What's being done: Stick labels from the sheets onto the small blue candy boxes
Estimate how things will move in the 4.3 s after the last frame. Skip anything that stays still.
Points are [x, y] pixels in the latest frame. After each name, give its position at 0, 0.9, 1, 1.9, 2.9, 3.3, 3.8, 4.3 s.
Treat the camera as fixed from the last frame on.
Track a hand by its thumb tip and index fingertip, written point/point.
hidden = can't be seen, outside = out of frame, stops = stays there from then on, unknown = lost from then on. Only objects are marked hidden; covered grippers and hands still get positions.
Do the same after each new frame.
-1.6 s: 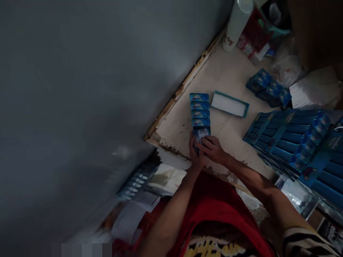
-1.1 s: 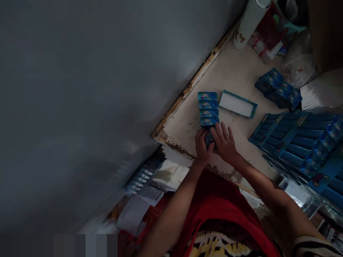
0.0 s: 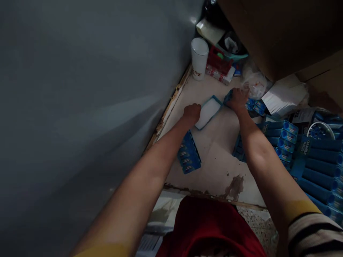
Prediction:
shallow blue tray with white inside: [208, 113] [204, 114] [203, 118] stops
pair of small blue candy boxes: [230, 98] [207, 95] stops
pair of small blue candy boxes: [250, 105] [250, 105] [250, 105] [203, 108] [206, 109] stops
pair of small blue candy boxes: [259, 108] [259, 108] [259, 108] [259, 108] [250, 108] [245, 108] [209, 119] [211, 120]
left hand: [198, 112]/[200, 112] [198, 114]/[196, 112] [192, 111]/[190, 110] [175, 156]/[172, 150] stops
right hand: [229, 100]/[233, 91] [207, 105]/[208, 83] [218, 109]/[217, 82] [208, 118]/[210, 102] unknown

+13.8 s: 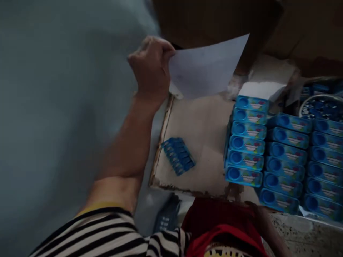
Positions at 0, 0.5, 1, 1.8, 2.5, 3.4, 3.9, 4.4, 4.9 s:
holographic label sheet: [206, 69] [186, 176] [186, 176] [179, 188] [189, 192] [204, 190] [205, 191] [205, 191] [204, 194]
left hand: [173, 50]/[173, 56] [186, 214]/[190, 215] [162, 174]/[160, 168] [164, 171]/[167, 174] [185, 179]/[187, 180] [191, 180]/[194, 181] [188, 184]/[189, 180] [185, 184]/[186, 183] [180, 189]/[180, 185]

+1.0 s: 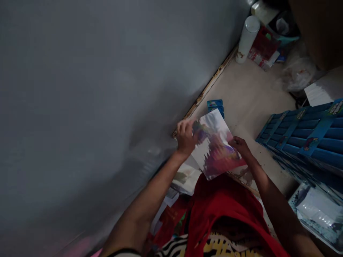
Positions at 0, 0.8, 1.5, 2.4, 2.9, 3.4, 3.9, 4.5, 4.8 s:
holographic label sheet: [217, 143] [215, 150] [219, 159] [228, 163] [229, 164] [229, 164] [228, 167] [228, 166] [236, 163]
left hand: [204, 131]/[201, 125] [219, 129]/[217, 133] [227, 145]/[227, 148] [225, 149]/[225, 151] [221, 151]/[222, 148] [218, 150]/[218, 150] [216, 152]/[214, 148] [214, 152]/[208, 150] [222, 143]/[219, 144]
right hand: [227, 141]/[229, 144] [228, 135]/[228, 131] [233, 146]/[234, 149] [230, 148]/[230, 152] [225, 150]/[226, 154] [224, 150]/[223, 154] [219, 151]/[218, 154] [220, 151]/[220, 154] [230, 144]/[230, 147]

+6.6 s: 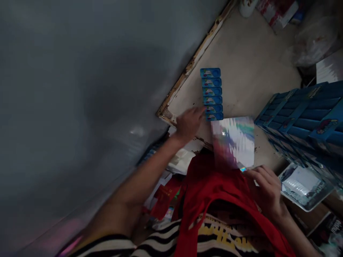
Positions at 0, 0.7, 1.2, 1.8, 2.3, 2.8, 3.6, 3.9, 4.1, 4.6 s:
row of blue candy boxes in a tray: [212, 94] [211, 100] [205, 98] [213, 120] stops
silver label strip: [245, 170] [246, 125] [234, 138] [215, 121] [210, 113] [207, 102] [209, 101] [213, 102] stops
silver label strip: hidden [248, 141] [246, 153] [231, 138] [219, 125] [213, 118] [213, 119] [218, 117] [224, 119] [211, 117]
left hand: [205, 115]/[211, 111] [202, 106]/[208, 72] [199, 94]/[194, 83] [208, 143]/[200, 135] [201, 111]/[206, 112] [202, 99]/[200, 103] [204, 99]/[202, 102] [205, 101]/[200, 102] [202, 108]/[201, 110] [206, 114]/[202, 117]
right hand: [244, 173]/[238, 175] [252, 128]/[254, 130] [243, 136]/[245, 139] [223, 124]/[228, 125] [214, 113]/[219, 114] [215, 100]/[216, 104] [215, 100]/[220, 106] [217, 100]/[226, 105] [221, 97]/[231, 107] [215, 112]/[225, 113]

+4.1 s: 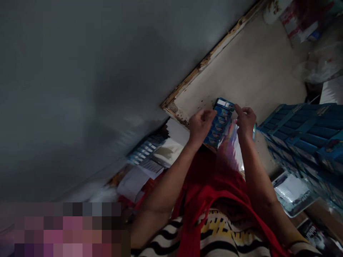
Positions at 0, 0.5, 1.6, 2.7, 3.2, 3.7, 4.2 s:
holographic label sheet: [233, 148] [233, 148] [238, 150] [243, 164] [242, 161] [242, 162] [245, 163]
silver label strip: [234, 123] [222, 119] [221, 112] stops
left hand: [215, 109]/[212, 111] [217, 115]/[212, 117] [192, 131]/[188, 131] [227, 145]/[228, 147] [224, 146]/[225, 147] [226, 147]/[226, 149] [227, 143]/[228, 145]
right hand: [236, 102]/[242, 112] [228, 115]/[236, 117] [229, 132]/[232, 120] [232, 148]/[228, 142] [233, 156]/[229, 153] [232, 152]/[229, 152] [239, 162]/[239, 164]

